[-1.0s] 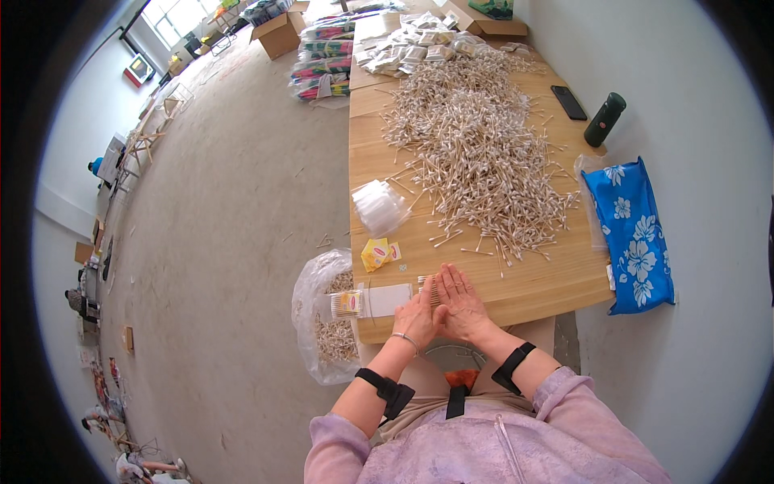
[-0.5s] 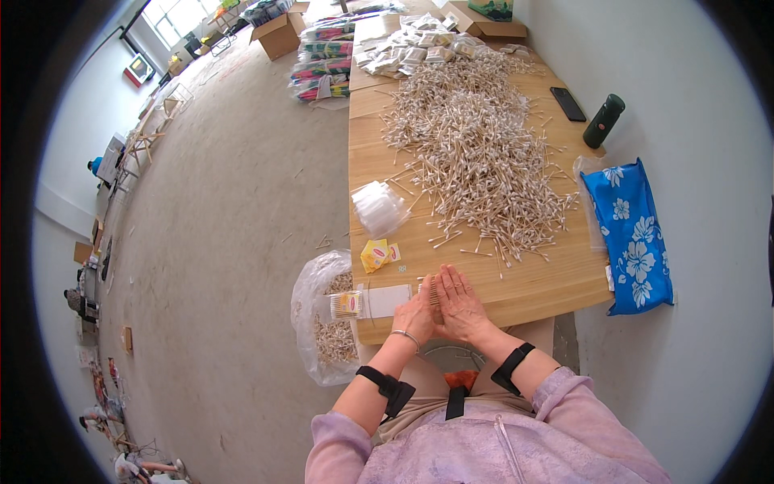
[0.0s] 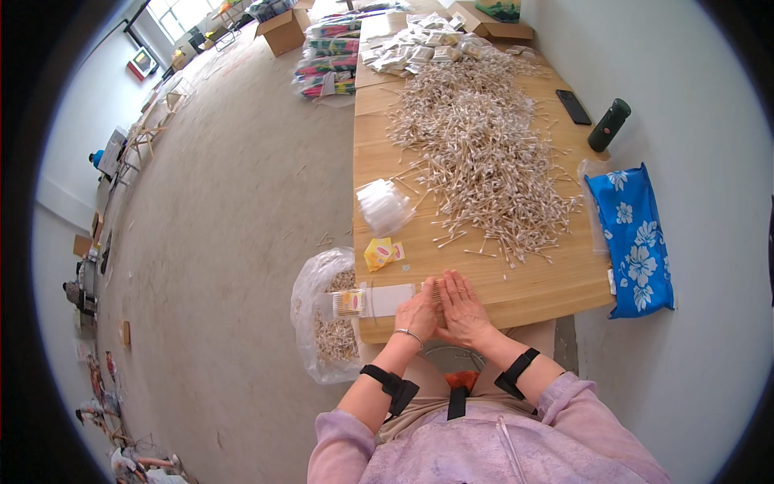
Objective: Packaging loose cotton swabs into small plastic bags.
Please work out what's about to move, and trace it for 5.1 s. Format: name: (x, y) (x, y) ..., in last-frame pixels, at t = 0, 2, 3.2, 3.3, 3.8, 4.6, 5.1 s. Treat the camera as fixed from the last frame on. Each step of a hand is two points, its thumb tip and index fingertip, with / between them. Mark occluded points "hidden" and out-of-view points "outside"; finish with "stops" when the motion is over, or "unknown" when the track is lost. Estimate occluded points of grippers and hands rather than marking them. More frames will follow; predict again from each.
small clear bag with yellow label: (350, 302) (350, 302) (363, 303) (365, 302) (363, 301) (362, 302) (353, 303)
row of cotton swabs: (435, 296) (391, 302) hidden hidden hidden (379, 301) hidden
left hand: (435, 305)/(431, 277) (368, 289)/(377, 275) (345, 290)/(353, 301) (345, 290)/(354, 300) (345, 289)/(351, 299) (336, 287)/(350, 278) (336, 291)/(352, 280)
right hand: (432, 326)/(444, 280) (388, 324)/(403, 284) unknown

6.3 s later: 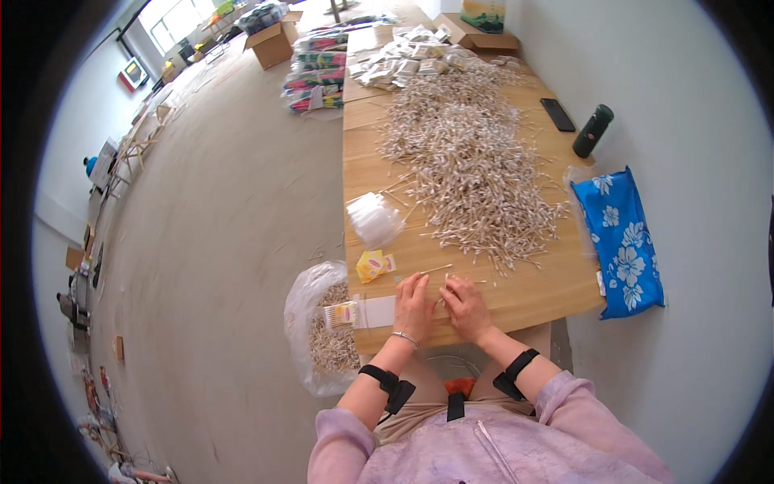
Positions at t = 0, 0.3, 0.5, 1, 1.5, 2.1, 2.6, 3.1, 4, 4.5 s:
row of cotton swabs: hidden hidden hidden (455, 290) (446, 293) (453, 297) (439, 293) (450, 296) stops
left hand: (431, 301)/(427, 276) (440, 294)/(435, 270) (446, 295)/(436, 272) (445, 299)/(445, 289) (440, 305)/(442, 301) (439, 298)/(440, 290) (437, 296)/(431, 279) (447, 303)/(435, 278) stops
right hand: (447, 304)/(443, 290) (479, 301)/(482, 282) (474, 308)/(483, 284) (493, 284)/(501, 268) (453, 290)/(451, 283) (475, 263)/(473, 259) (449, 283)/(444, 276) (473, 279)/(465, 271) (474, 273)/(472, 271) (487, 265)/(489, 260)

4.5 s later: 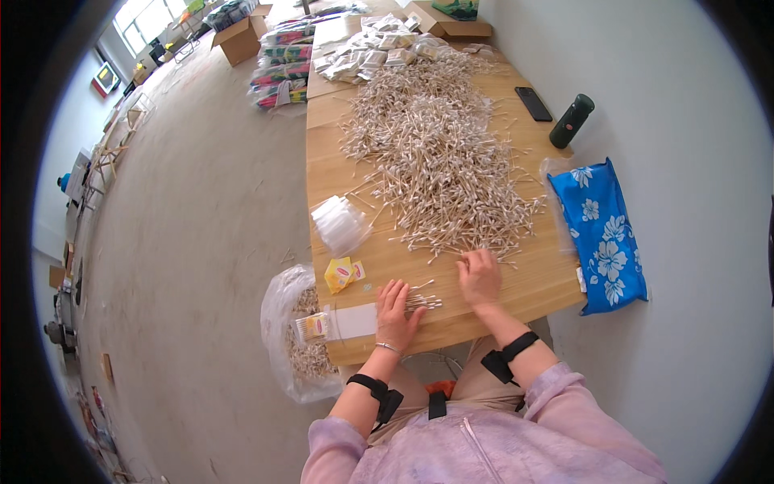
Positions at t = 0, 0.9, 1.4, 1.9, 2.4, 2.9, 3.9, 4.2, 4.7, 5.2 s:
row of cotton swabs: (423, 300) (417, 298) (399, 301) (398, 308) (413, 300) (398, 305) (409, 303) (403, 305) (395, 307) (396, 308)
left hand: (421, 308)/(406, 286) (402, 304)/(389, 277) (390, 302)/(382, 280) (387, 298)/(380, 280) (415, 319)/(397, 283) (387, 301)/(375, 281) (413, 320)/(401, 290) (399, 308)/(383, 285) (367, 296)/(366, 281) (368, 295)/(370, 281)
right hand: (459, 266)/(461, 261) (437, 283)/(434, 271) (406, 313)/(415, 279) (400, 332)/(408, 292) (441, 292)/(444, 266) (409, 293)/(408, 272) (440, 267)/(437, 259) (429, 269)/(428, 267) (397, 325)/(400, 287) (398, 336)/(398, 293)

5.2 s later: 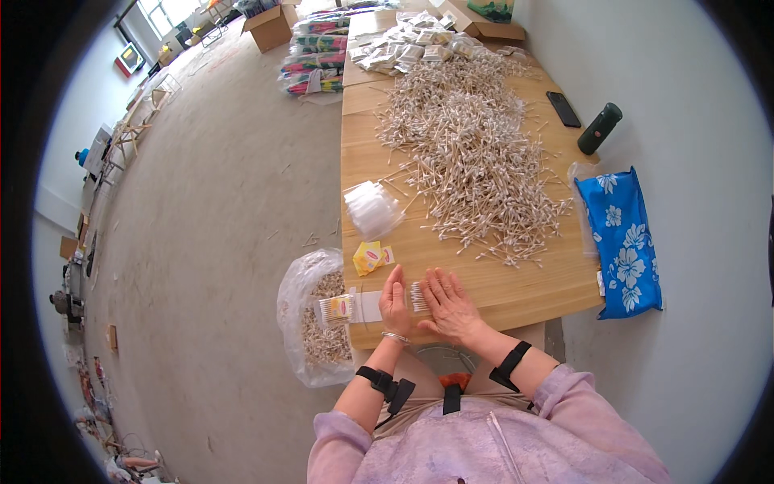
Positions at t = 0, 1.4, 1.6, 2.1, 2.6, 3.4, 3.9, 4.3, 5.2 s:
left hand: (394, 282)/(397, 268) (391, 280)/(395, 265) (394, 282)/(398, 267) (392, 282)/(398, 267) (418, 306)/(411, 285) (436, 335)/(424, 303) (437, 334)/(424, 301) (434, 329)/(423, 297) (435, 321)/(420, 290)
right hand: (420, 324)/(424, 281) (443, 282)/(437, 267) (442, 281)/(442, 260) (428, 308)/(439, 272) (421, 324)/(435, 276) unknown

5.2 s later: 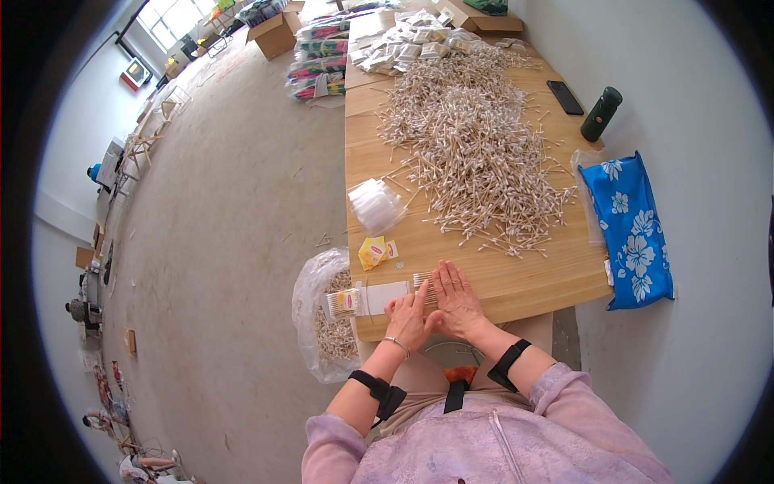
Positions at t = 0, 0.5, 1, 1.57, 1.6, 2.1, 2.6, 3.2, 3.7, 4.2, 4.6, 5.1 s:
row of cotton swabs: (426, 289) (427, 290) (427, 290) (426, 289) (426, 288) (426, 291) (423, 293) (405, 298) (383, 300) (384, 300) (384, 300) (376, 301)
left hand: (440, 314)/(425, 283) (439, 311)/(422, 281) (436, 307)/(420, 277) (435, 305)/(420, 278) (434, 305)/(419, 279) (417, 278)/(412, 269) (405, 277)/(403, 265) (391, 285)/(392, 273) (359, 287)/(367, 274) (364, 289)/(372, 276) (370, 289)/(370, 274) (337, 290)/(342, 295)
right hand: (432, 316)/(438, 270) (431, 314)/(437, 270) (429, 313)/(437, 270) (431, 311)/(437, 270) (431, 310)/(437, 270) (421, 320)/(437, 270) (419, 321)/(436, 272) (404, 319)/(416, 280) unknown

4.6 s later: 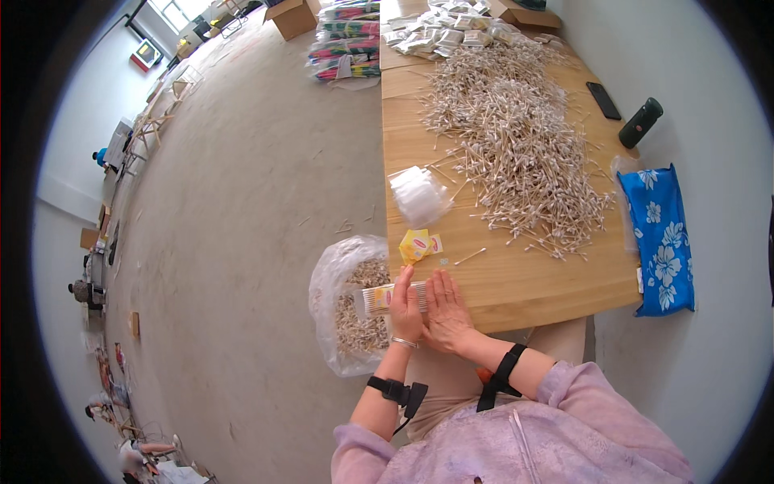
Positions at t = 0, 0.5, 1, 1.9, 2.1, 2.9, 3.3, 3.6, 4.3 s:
small clear bag with yellow label: (377, 298) (386, 297) (389, 299) (391, 297) (394, 297) (380, 300) stops
row of cotton swabs: (420, 295) (412, 297) (404, 298) (414, 295) (412, 296) hidden hidden hidden hidden
left hand: (409, 284)/(407, 268) (367, 283)/(371, 288) (369, 283)/(377, 293) (365, 280)/(374, 281) (373, 281)/(386, 286) (358, 293)/(361, 289) (389, 302)/(392, 302) (394, 296)/(394, 294) (397, 295)/(394, 290)

